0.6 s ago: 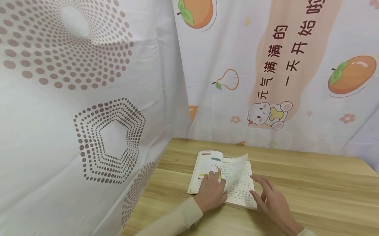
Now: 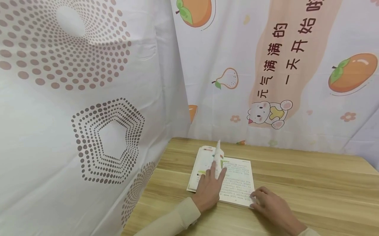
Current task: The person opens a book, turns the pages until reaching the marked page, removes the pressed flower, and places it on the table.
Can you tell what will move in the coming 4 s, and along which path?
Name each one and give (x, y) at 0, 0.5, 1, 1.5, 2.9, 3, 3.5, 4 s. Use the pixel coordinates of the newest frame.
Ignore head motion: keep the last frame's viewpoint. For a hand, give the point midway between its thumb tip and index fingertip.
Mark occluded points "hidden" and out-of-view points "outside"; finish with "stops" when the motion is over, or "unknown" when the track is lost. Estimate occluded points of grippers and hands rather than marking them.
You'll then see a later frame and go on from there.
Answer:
left hand: (219, 179) (217, 185) (217, 186) (218, 187) (219, 175) (219, 174) (215, 180) (215, 184)

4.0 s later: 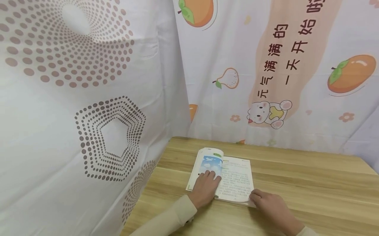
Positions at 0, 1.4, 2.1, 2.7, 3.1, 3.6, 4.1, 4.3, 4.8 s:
left hand: (215, 183) (223, 197) (223, 193) (217, 174) (216, 173) (216, 182) (217, 186) (218, 186) (220, 190)
right hand: (254, 203) (253, 199) (253, 195) (251, 204) stops

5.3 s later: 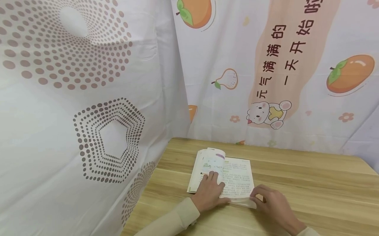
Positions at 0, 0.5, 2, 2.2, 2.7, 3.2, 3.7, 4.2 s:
left hand: (225, 198) (218, 179) (218, 187) (219, 188) (225, 197) (223, 191) (217, 178) (215, 180)
right hand: (251, 201) (249, 202) (253, 206) (254, 206) (254, 204) (254, 193) (251, 202) (251, 207)

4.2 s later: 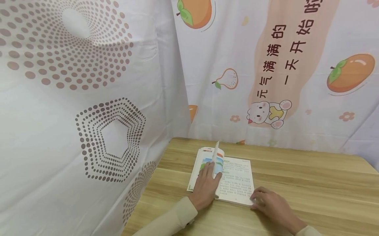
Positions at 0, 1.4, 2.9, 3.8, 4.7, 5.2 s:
left hand: (216, 179) (217, 184) (222, 181) (219, 187) (226, 196) (221, 179)
right hand: (252, 207) (255, 205) (255, 197) (253, 206) (254, 201) (254, 197)

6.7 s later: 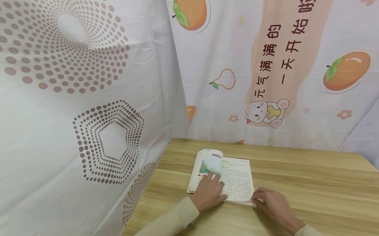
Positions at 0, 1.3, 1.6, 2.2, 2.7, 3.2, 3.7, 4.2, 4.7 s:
left hand: (223, 193) (218, 172) (217, 171) (215, 177) (218, 187) (220, 189) (225, 199) (221, 188) (217, 174)
right hand: (253, 204) (251, 203) (250, 206) (251, 206) (252, 205) (254, 206) (254, 203) (256, 194) (251, 203)

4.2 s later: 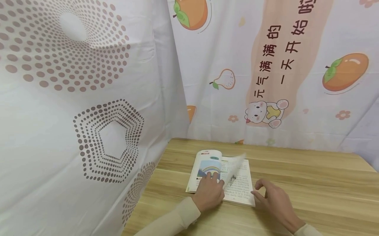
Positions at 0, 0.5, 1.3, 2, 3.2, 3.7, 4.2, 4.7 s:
left hand: (220, 188) (216, 173) (213, 183) stops
right hand: (255, 194) (250, 202) (248, 199) (236, 189) (239, 188) (241, 190) (241, 189) (241, 186)

